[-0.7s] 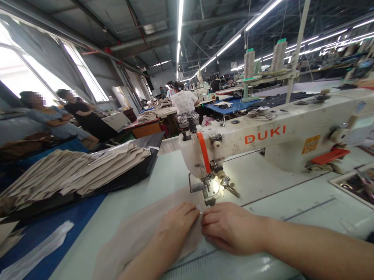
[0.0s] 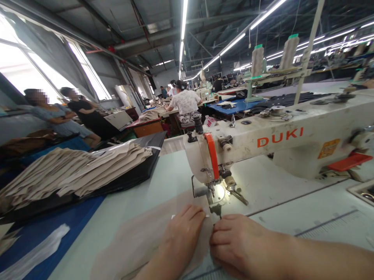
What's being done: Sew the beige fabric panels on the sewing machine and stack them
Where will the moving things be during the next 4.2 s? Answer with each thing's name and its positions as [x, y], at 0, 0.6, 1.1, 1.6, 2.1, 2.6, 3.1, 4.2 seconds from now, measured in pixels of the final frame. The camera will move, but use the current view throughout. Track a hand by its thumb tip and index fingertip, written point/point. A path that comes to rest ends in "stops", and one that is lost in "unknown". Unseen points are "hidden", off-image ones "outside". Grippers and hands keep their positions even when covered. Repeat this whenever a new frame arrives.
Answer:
beige fabric panel with zipper: [157, 246] [156, 237] [157, 238] [155, 242] [160, 224] [165, 227] [167, 221] [168, 218]
white label strip: [191, 216] [191, 215] [191, 216] [193, 215] [192, 200] [196, 204] [197, 199] [197, 198]
left hand: [196, 216]/[206, 220] [196, 216]/[207, 217] [197, 216]/[208, 217] [200, 224]/[209, 216] [205, 208]/[209, 197] [209, 215]/[214, 202] [211, 209]/[214, 199] [211, 210]/[214, 200]
right hand: [215, 262]/[224, 264] [214, 265]/[223, 264] [216, 264]/[223, 264] [213, 222]/[212, 220] [212, 209]/[213, 205] [215, 204]/[217, 206] [217, 202]/[220, 205] [218, 203]/[220, 205]

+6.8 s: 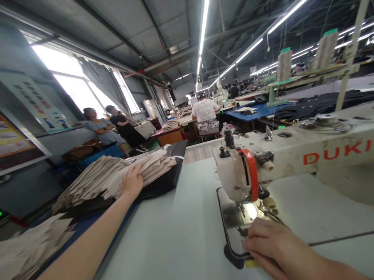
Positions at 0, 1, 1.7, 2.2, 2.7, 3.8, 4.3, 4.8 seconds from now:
beige fabric panel with zipper: hidden outside outside outside outside [188, 261] stops
left hand: [142, 171]/[142, 164] outside outside unknown
right hand: [252, 248]/[248, 260] [256, 247]/[250, 244] [258, 246]/[250, 241] [255, 247]/[248, 249] [251, 244]/[251, 256] outside [252, 275]/[240, 274] [252, 276]/[241, 275]

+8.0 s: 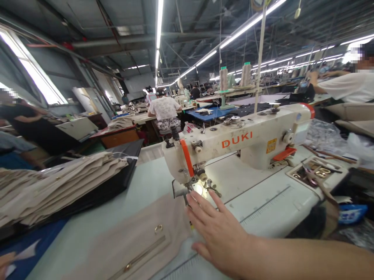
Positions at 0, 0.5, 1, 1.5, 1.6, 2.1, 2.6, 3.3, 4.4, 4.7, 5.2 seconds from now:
beige fabric panel with zipper: [140, 243] [140, 243] [130, 256] [131, 251] [131, 251] [134, 249] [135, 250] [140, 244] [141, 242] [142, 244] [143, 235]
white label strip: hidden [141, 221] [172, 219] [174, 214] [175, 213] [175, 215] [174, 220] [175, 218] [172, 218] [173, 218] [174, 208]
right hand: [186, 248]/[185, 211] [187, 266]/[178, 234] [192, 257]/[182, 244] [192, 243]/[190, 241] [194, 242]/[191, 242] [195, 239]/[195, 242] [195, 244]/[197, 244] [199, 247]/[203, 245] [198, 235]/[202, 235] [196, 217]/[196, 218] [194, 209]/[195, 207]

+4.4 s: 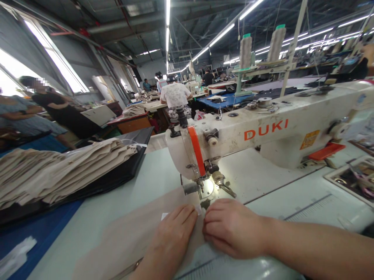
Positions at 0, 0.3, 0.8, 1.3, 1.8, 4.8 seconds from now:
beige fabric panel with zipper: [145, 238] [146, 238] [148, 228] [153, 225] [155, 218] [90, 165]
white label strip: [179, 215] [180, 215] [181, 204] [184, 201] [186, 195] hidden
left hand: [184, 219]/[198, 216] [187, 220]/[199, 217] [195, 212]/[200, 199] [198, 210]/[202, 197] [199, 205]/[203, 195] [22, 218]/[24, 199]
right hand: [207, 239]/[212, 239] [205, 217]/[204, 217] [203, 207]/[204, 204] [204, 203]/[206, 202] [204, 199]/[208, 200] [213, 233]/[197, 239]

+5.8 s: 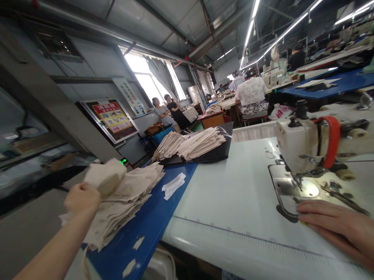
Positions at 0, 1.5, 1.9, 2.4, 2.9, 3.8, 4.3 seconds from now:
white label strip: hidden hidden hidden [177, 180] [176, 182] [162, 175] [213, 182]
right hand: [312, 226]/[295, 222] [305, 226]/[295, 226] [311, 224]/[295, 219] [308, 222]/[296, 218] [308, 222]/[295, 219] [307, 221]/[296, 220] [307, 202]/[304, 208]

